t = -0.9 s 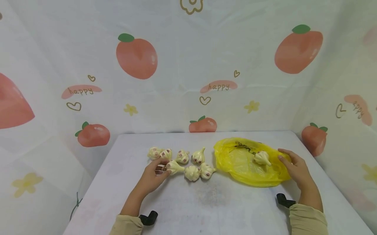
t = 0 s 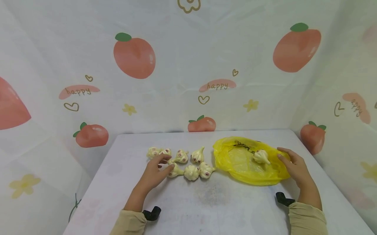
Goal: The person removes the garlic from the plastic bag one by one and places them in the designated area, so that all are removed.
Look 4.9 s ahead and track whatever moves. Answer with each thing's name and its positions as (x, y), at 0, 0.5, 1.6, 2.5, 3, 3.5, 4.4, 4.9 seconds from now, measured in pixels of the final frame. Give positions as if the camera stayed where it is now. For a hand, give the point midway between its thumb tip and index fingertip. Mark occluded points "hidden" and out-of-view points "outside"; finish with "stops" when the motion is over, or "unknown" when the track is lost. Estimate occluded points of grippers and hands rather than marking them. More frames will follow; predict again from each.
white garlic bulb: (260, 157) (260, 157) (260, 157) (260, 157) (260, 157) (262, 158) (263, 164) (262, 164)
left hand: (171, 163) (192, 155) (233, 148) (253, 147) (260, 157) (267, 164) (261, 165) (260, 164)

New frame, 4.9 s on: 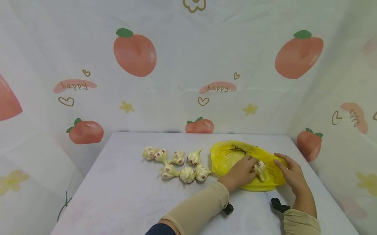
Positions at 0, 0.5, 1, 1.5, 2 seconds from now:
white garlic bulb: (259, 168) (249, 150) (215, 139) (175, 144) (154, 157)
left hand: (258, 168) (247, 151) (213, 141) (171, 146) (149, 159)

